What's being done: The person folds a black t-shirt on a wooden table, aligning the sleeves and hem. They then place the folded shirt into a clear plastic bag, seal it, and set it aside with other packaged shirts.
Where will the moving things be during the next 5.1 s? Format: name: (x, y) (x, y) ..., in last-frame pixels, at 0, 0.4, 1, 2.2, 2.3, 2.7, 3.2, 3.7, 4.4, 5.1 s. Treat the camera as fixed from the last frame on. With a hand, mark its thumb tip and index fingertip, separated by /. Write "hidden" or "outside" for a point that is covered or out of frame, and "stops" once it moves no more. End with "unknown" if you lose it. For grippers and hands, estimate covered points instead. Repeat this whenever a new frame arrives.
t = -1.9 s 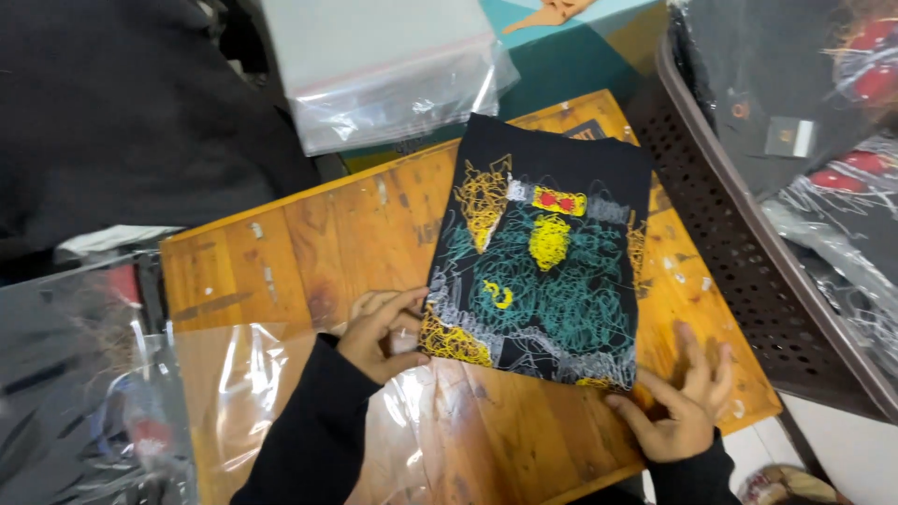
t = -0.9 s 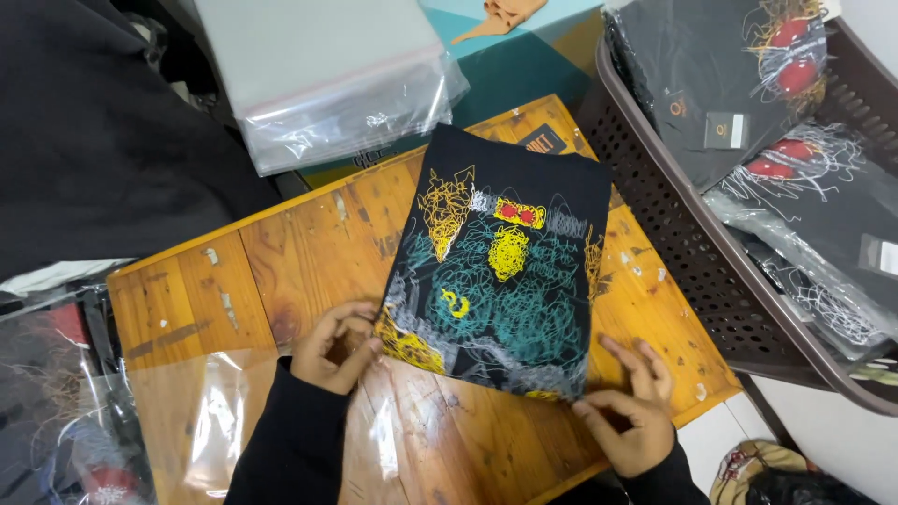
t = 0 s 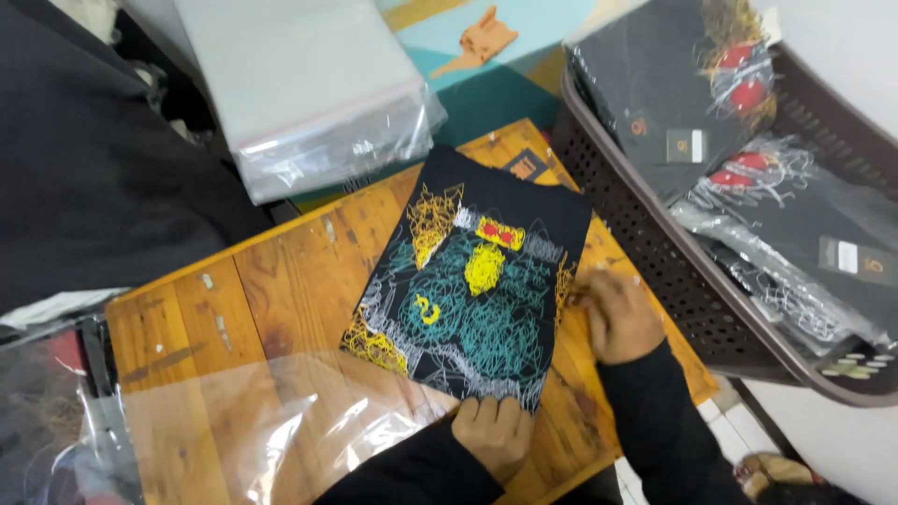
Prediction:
black printed t-shirt: (474, 278) (469, 279) (484, 275) (539, 300) (542, 310) (535, 340) (525, 342) (529, 345) (530, 339) (530, 330)
left hand: (518, 408)/(512, 433) (522, 408)/(520, 436) (398, 290)/(368, 284) (370, 299)/(392, 252) (397, 293)/(417, 264) (443, 304)/(440, 273) (424, 296)/(398, 254) (407, 351)/(413, 298) (365, 328)/(369, 274) (322, 336)/(311, 293)
right hand: (588, 295)/(584, 271) (589, 227)/(568, 208) (435, 427)/(440, 380) (649, 277)/(630, 265) (664, 271)/(641, 267) (637, 306)/(672, 266) (592, 288)/(604, 243) (566, 353)/(566, 305) (564, 346)/(564, 301) (355, 412)/(321, 379)

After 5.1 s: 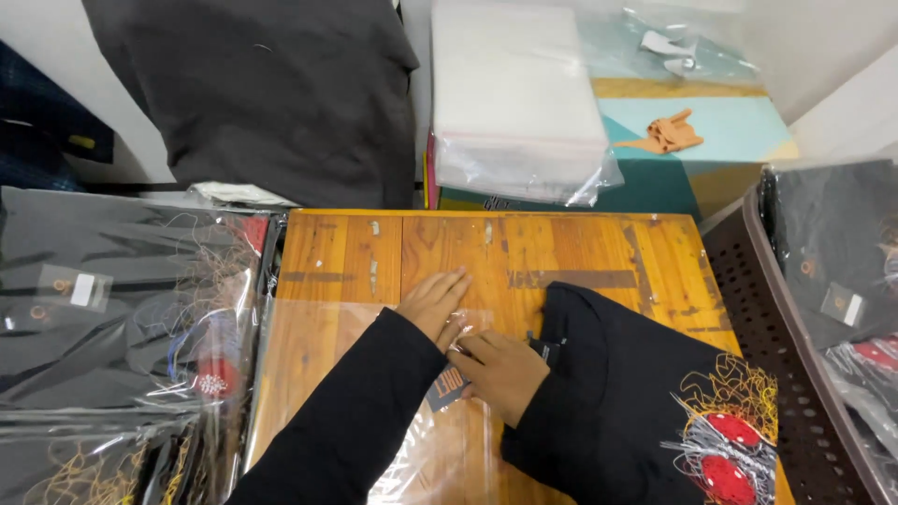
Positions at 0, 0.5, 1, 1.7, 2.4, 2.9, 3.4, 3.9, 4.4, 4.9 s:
black printed t-shirt: (645, 404) (645, 404) (609, 394) (611, 393) (617, 396) (622, 415) (640, 412) (629, 423) (631, 425) (640, 419)
clear plastic bag: (365, 404) (365, 404) (365, 404) (365, 404) (365, 404) (365, 404) (365, 404) (365, 404) (365, 404) (400, 425)
left hand: (463, 317)/(469, 277) (464, 323)/(466, 288) (546, 304)/(525, 300) (569, 300)/(565, 280) (557, 292)/(567, 267) (569, 292)/(557, 270) (583, 307)/(573, 290) (586, 296)/(572, 281) (635, 331)/(619, 284) (541, 386)/(535, 384)
right hand: (463, 397)/(451, 353) (693, 431)/(671, 422) (594, 282)/(587, 274) (584, 294)/(579, 264) (594, 268)/(596, 277) (623, 306)/(623, 292) (614, 491)/(602, 477) (756, 372)/(746, 353) (761, 397)/(769, 367) (691, 415)/(702, 352)

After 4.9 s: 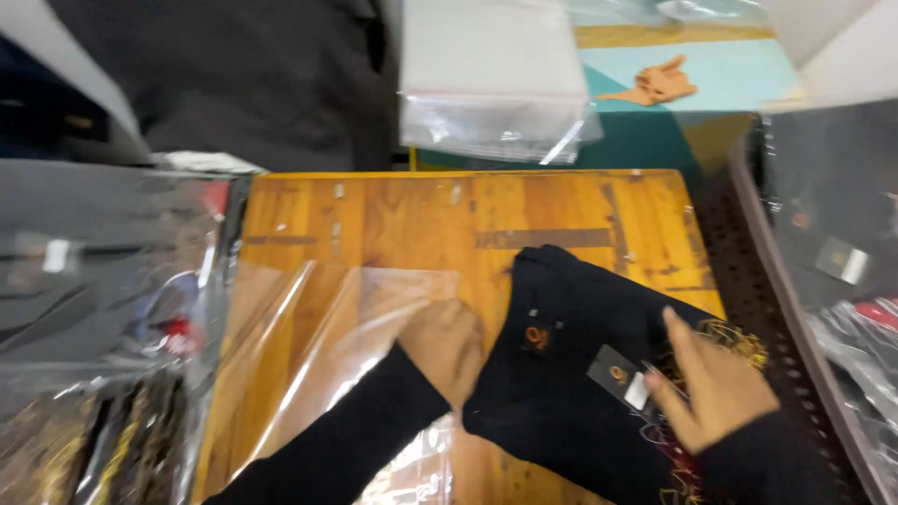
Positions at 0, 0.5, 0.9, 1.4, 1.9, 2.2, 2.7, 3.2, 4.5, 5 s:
black printed t-shirt: (610, 382) (595, 371) (576, 373) (587, 372) (558, 373) (553, 365) (558, 362) (546, 366) (518, 352) (519, 357)
clear plastic bag: (337, 376) (337, 356) (366, 314) (378, 298) (410, 294) (409, 278) (401, 276) (417, 256) (454, 248) (449, 249)
left hand: (477, 337)/(473, 336) (417, 349)/(387, 297) (437, 293)/(439, 274) (453, 320)/(460, 280) (474, 373)/(483, 304) (462, 382)/(468, 312) (405, 417)/(408, 388) (407, 366)/(400, 374) (381, 386)/(383, 393) (382, 378)/(378, 399)
right hand: (647, 372)/(665, 308) (565, 263)/(582, 275) (575, 306)/(565, 302) (584, 306)/(565, 298) (527, 286)/(551, 271) (543, 258)/(579, 243) (467, 478)/(489, 414) (497, 408)/(476, 393) (471, 394)/(442, 380) (440, 427)/(430, 391)

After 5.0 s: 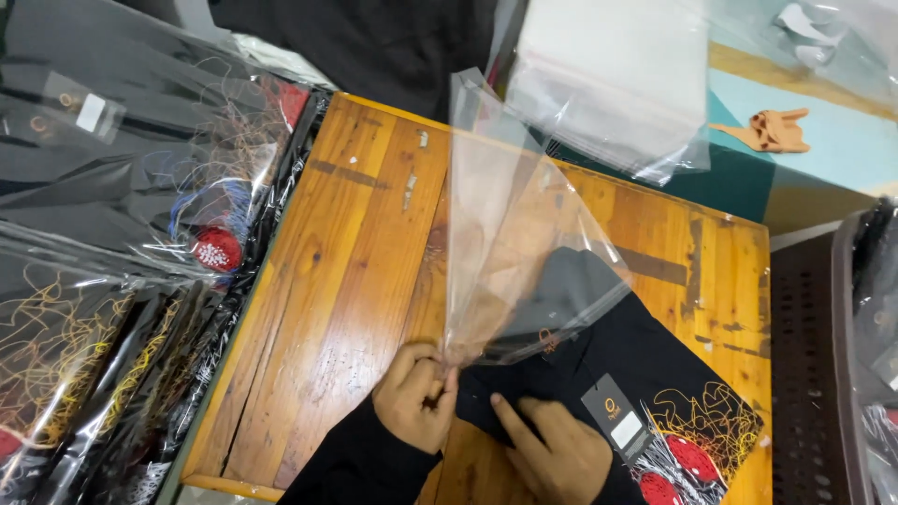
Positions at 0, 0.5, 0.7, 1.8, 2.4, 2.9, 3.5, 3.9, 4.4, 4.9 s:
black printed t-shirt: (610, 390) (605, 384) (605, 380) (599, 371) (598, 371) (601, 377) (570, 363) (587, 365) (593, 375) (562, 382)
clear plastic bag: (519, 238) (515, 232) (513, 232) (515, 228) (516, 231) (526, 235) (514, 244) (534, 259) (564, 271) (596, 260)
left hand: (449, 367)/(440, 388) (438, 376)/(445, 373) (439, 374)/(444, 375) (445, 378)/(453, 377) (445, 376)/(460, 375) (440, 419)/(458, 395) (439, 335)/(430, 316) (465, 361)/(444, 350) (487, 362)/(463, 338) (489, 259)/(486, 221)
right hand: (503, 436)/(496, 394) (519, 410)/(513, 373) (495, 413)/(484, 363) (472, 408)/(478, 352) (464, 396)/(442, 340) (592, 377)/(579, 374) (618, 247)/(620, 242) (644, 279)/(637, 278) (673, 305)/(666, 300) (669, 369)/(655, 380)

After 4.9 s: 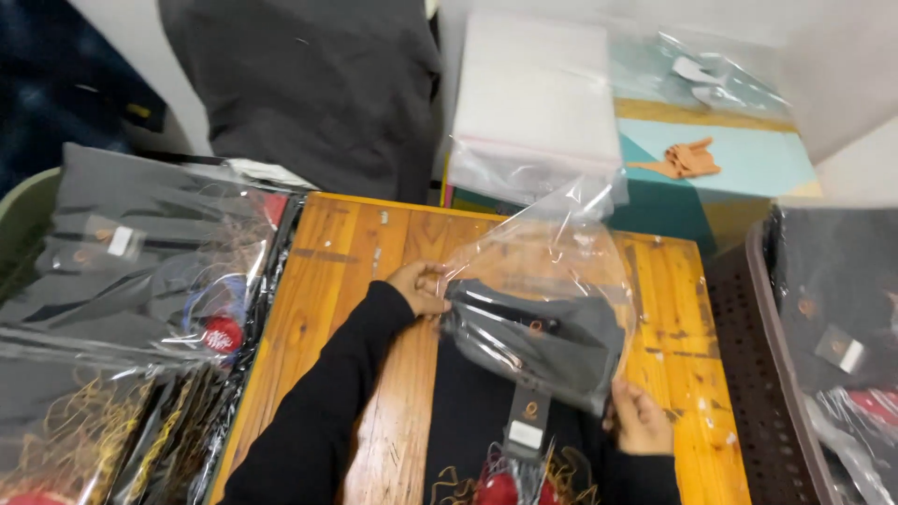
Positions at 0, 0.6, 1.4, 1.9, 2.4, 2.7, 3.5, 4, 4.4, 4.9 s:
black printed t-shirt: (526, 407) (530, 412) (530, 412) (538, 421) (526, 395) (523, 365) (512, 367) (508, 361) (513, 359) (510, 349)
clear plastic bag: (540, 295) (548, 309) (534, 378) (533, 413) (524, 395) (521, 372) (511, 379) (507, 372) (512, 371) (509, 363)
left hand: (449, 307)/(444, 275) (444, 314)/(441, 317) (399, 482)/(396, 490) (401, 481)/(404, 484) (411, 414)/(408, 424) (403, 392)/(399, 411) (507, 316)/(508, 267) (504, 332)/(495, 269) (477, 411)/(478, 343) (445, 421)/(451, 353)
right hand: (621, 382)/(613, 394) (637, 396)/(628, 393) (641, 501)/outside unknown

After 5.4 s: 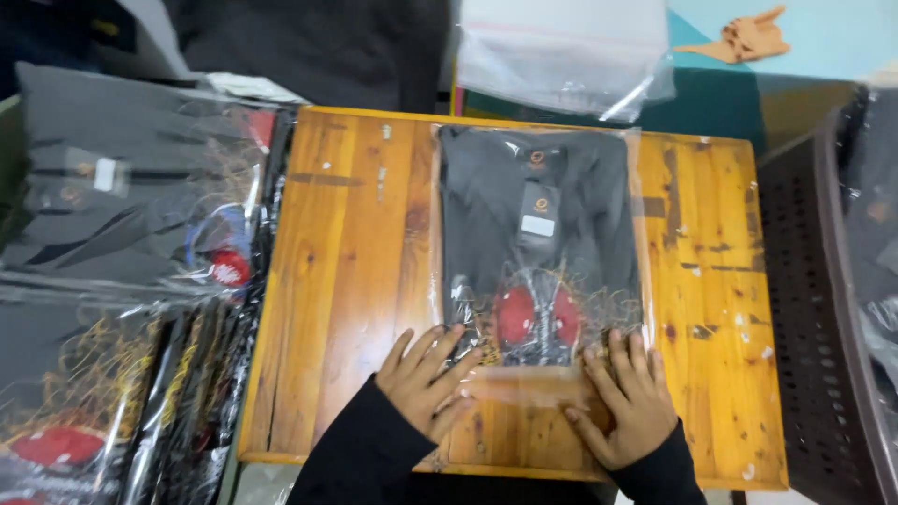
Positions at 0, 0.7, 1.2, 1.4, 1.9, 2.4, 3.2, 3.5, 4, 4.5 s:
black printed t-shirt: (537, 245) (544, 251) (536, 319) (472, 316) (503, 282) (482, 277) (499, 220) stops
clear plastic bag: (537, 260) (548, 263) (542, 321) (476, 320) (519, 292) (491, 282) (505, 229) stops
left hand: (474, 395)/(478, 349) (468, 323)/(464, 296) (429, 296)/(424, 250) (403, 263)/(410, 238) (441, 236)/(409, 169) (451, 340)/(447, 268) (480, 344)/(445, 237) (497, 379)/(459, 304) (456, 382)/(464, 360) (458, 406)/(461, 367)
right hand: (569, 407)/(589, 345) (497, 429)/(528, 344) (579, 431)/(567, 403) unknown

